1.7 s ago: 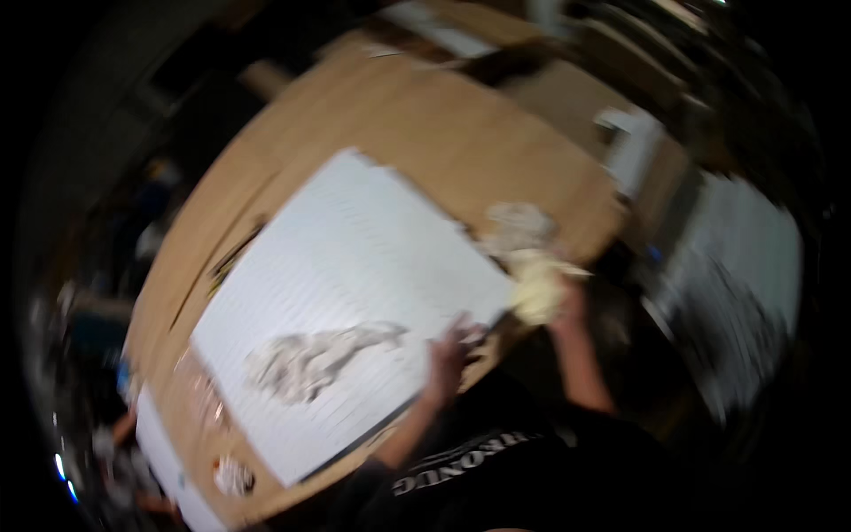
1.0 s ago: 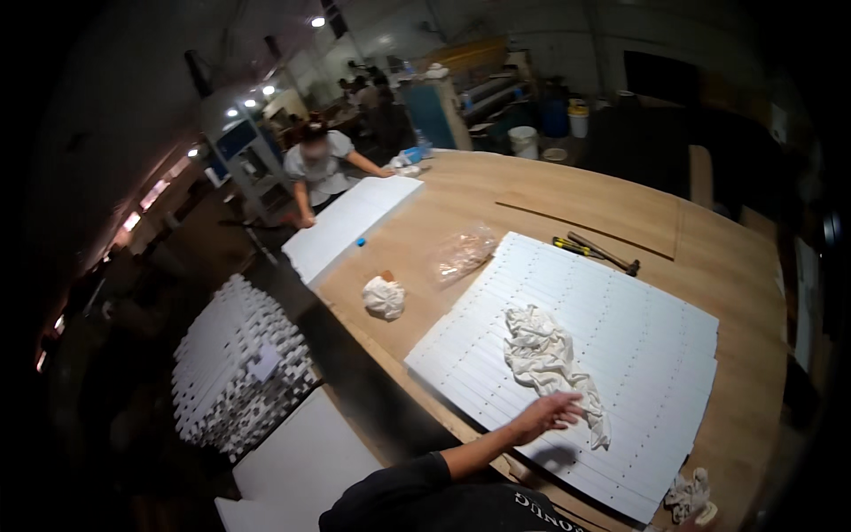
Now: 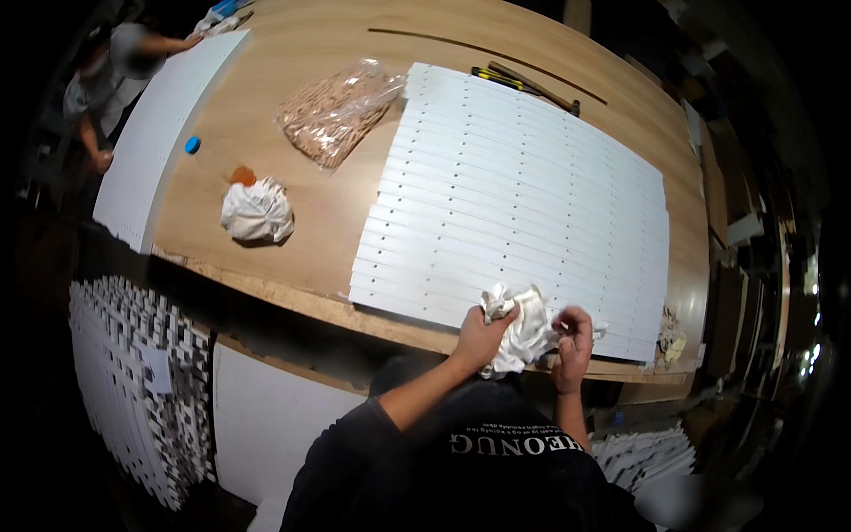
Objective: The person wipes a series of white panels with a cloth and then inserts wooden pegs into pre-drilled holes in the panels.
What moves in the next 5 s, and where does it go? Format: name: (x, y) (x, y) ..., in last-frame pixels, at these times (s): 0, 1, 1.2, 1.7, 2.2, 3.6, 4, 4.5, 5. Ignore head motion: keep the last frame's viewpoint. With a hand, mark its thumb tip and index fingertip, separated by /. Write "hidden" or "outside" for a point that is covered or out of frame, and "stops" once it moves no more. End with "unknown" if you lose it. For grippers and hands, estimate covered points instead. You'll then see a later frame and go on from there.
white wiping cloth: (523, 326) (491, 290) (511, 296) (487, 285) (465, 270) (422, 252) (434, 251) (444, 256) (405, 277)
left hand: (513, 304)/(511, 316) (443, 304)/(403, 240) (433, 275)/(436, 277) (386, 226)/(397, 227) (438, 259)/(431, 236) (359, 235)/(358, 225) (362, 234)/(368, 225) (393, 266)/(382, 240) (410, 270)/(413, 267)
right hand: (549, 335)/(557, 310) (535, 298)/(509, 283) (558, 303)/(534, 278) (549, 297)/(597, 268) (469, 285)/(474, 276) (398, 235)/(387, 220) (411, 242)/(396, 230) (448, 229)/(432, 200) (406, 232)/(405, 229)

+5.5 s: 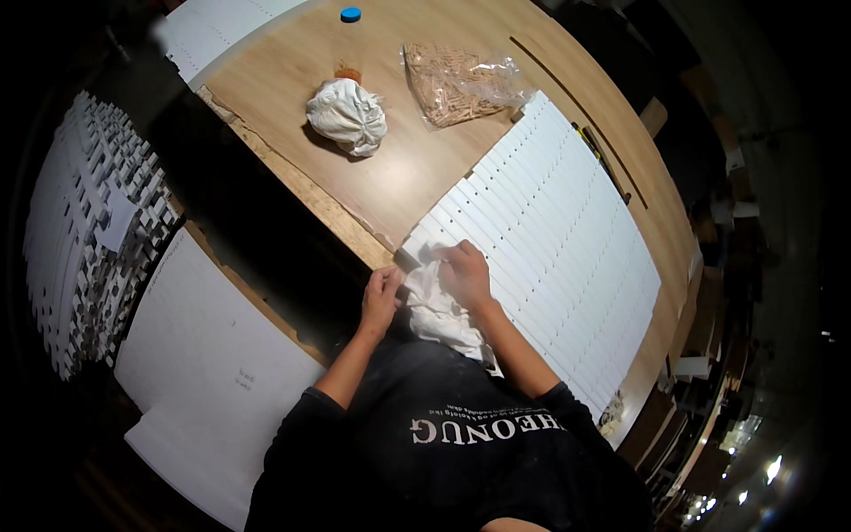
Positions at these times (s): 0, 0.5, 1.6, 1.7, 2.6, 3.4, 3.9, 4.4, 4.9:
white wiping cloth: (439, 303) (451, 292) (456, 279) (457, 278) (465, 266) (486, 242) (495, 251) (550, 233) (543, 238)
left hand: (396, 273)/(397, 273) (390, 241)/(389, 235) (411, 212)/(411, 210) (410, 211)/(410, 210) (406, 210)/(406, 210) (403, 214)/(405, 215) (414, 198)/(413, 205) (486, 138)/(474, 150) (493, 140)/(477, 152)
right hand: (443, 266)/(435, 251) (461, 256)/(456, 237) (465, 235)/(459, 216) (465, 233)/(460, 212) (475, 216)/(470, 196) (504, 184)/(500, 163) (515, 191)/(504, 182) (576, 181)/(570, 167) (562, 183)/(554, 162)

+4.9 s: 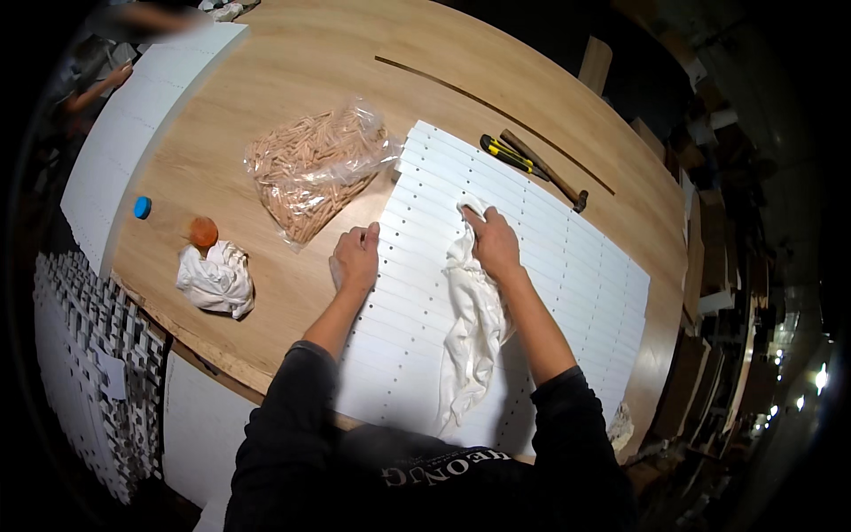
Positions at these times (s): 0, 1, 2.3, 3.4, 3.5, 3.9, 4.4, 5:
white wiping cloth: (472, 313) (448, 385) (413, 456) (367, 457) (377, 449) (367, 415) (379, 391) (415, 298)
left hand: (373, 225)/(366, 240) (381, 220)/(369, 232) (388, 212)/(371, 218) (328, 414)/(333, 412) (316, 435)/(331, 411) (328, 406)/(329, 390) (378, 413)/(377, 387) (421, 295)/(421, 267)
right hand: (481, 233)/(464, 210) (447, 322)/(431, 302) (412, 433)/(391, 425) (396, 477)/(390, 453) (398, 460)/(396, 440) (381, 485)/(371, 470) (404, 421)/(429, 371) (421, 419)/(443, 370)

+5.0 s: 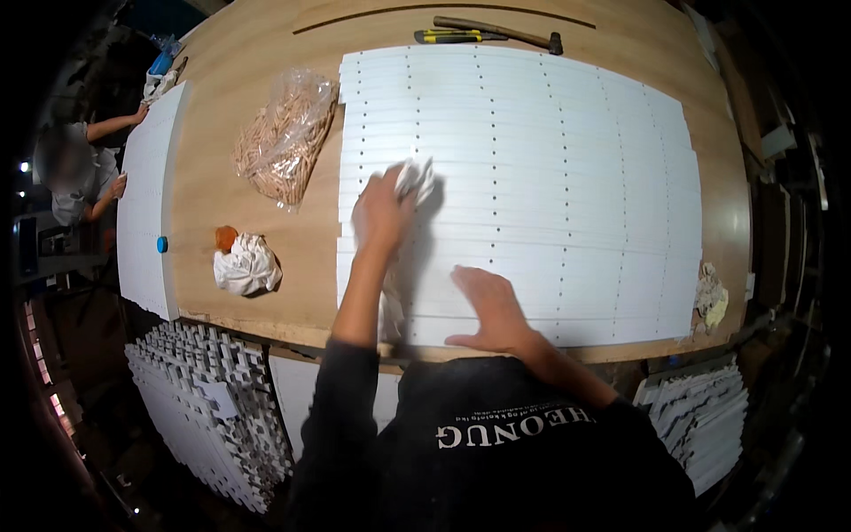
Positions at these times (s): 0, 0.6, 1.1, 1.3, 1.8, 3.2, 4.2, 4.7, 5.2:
white wiping cloth: (404, 206) (418, 275) (418, 234) (418, 120) (412, 193) (368, 255) (372, 398) (362, 251) (400, 247)
left hand: (408, 201)/(397, 175) (429, 284)/(422, 255) (421, 245)/(417, 222) (419, 119)/(415, 106) (418, 196)/(413, 180) (374, 259)/(368, 250) (377, 391)/(368, 382) (378, 253)/(359, 240) (422, 241)/(409, 241)
right hand: (456, 330)/(459, 268) (459, 58)/(477, 52) (465, 54)/(478, 51) (459, 56)/(472, 53) (463, 52)/(475, 50) (466, 54)/(476, 52) (543, 189)/(552, 166) (681, 319)/(687, 311) (675, 253)/(696, 238)

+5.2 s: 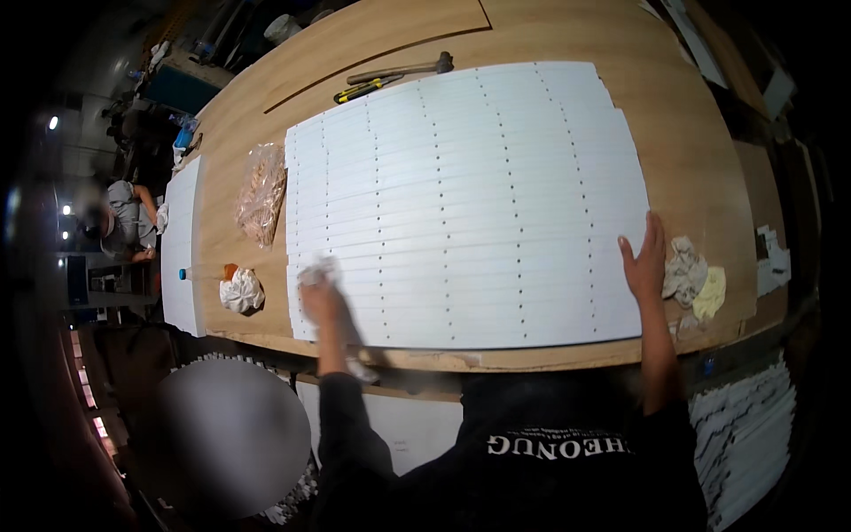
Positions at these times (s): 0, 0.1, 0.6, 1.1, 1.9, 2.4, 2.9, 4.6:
white wiping cloth: (322, 277) (313, 280) (338, 231) (376, 196) (418, 223) (634, 219) (666, 155) (666, 155)
clear plastic bag of wooden pegs: (262, 193) (262, 193) (262, 193) (262, 193) (262, 193) (262, 193) (262, 193) (257, 220)
left hand: (335, 270)/(331, 271) (333, 271)/(331, 273) (366, 217)/(357, 218) (391, 191)/(382, 194) (441, 209)/(425, 202) (610, 354)/(609, 283) (416, 294)/(503, 243) (272, 252)/(270, 244)
right hand: (625, 238)/(650, 212) (623, 237)/(648, 211) (626, 241)/(653, 214) (627, 244)/(653, 216) (631, 244)/(656, 217) (674, 228)/(653, 204) (600, 227)/(615, 187) (262, 231)/(265, 215)

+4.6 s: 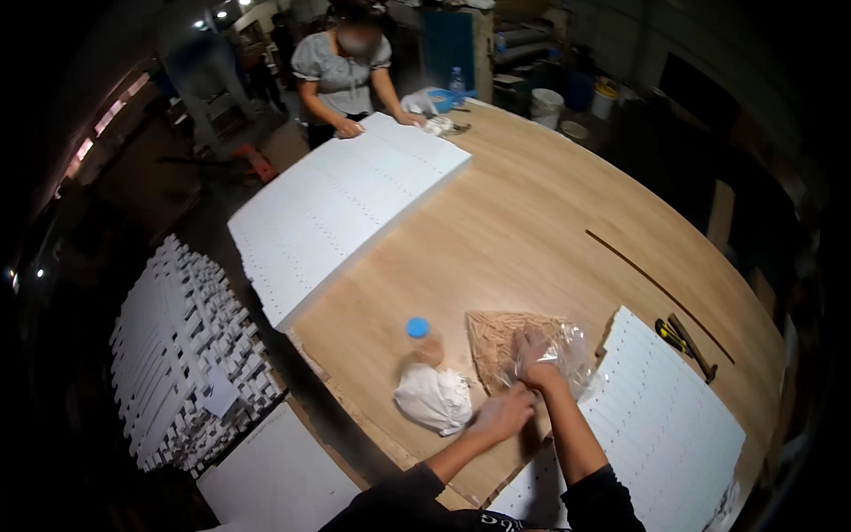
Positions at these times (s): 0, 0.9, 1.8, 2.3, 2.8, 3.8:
clear plastic bag of wooden pegs: (525, 350) (538, 363) (538, 363) (518, 355) (521, 352) (539, 342)
left hand: (527, 409)/(529, 398) (530, 425)/(531, 419) (492, 393)/(494, 391) (434, 431)/(436, 427) (490, 376)/(475, 356) (511, 468)/(503, 441)
right hand: (510, 358)/(522, 342) (530, 475)/(544, 415) (599, 448)/(531, 418) (550, 366)/(550, 360) (520, 346)/(559, 324) (577, 304)/(570, 302)

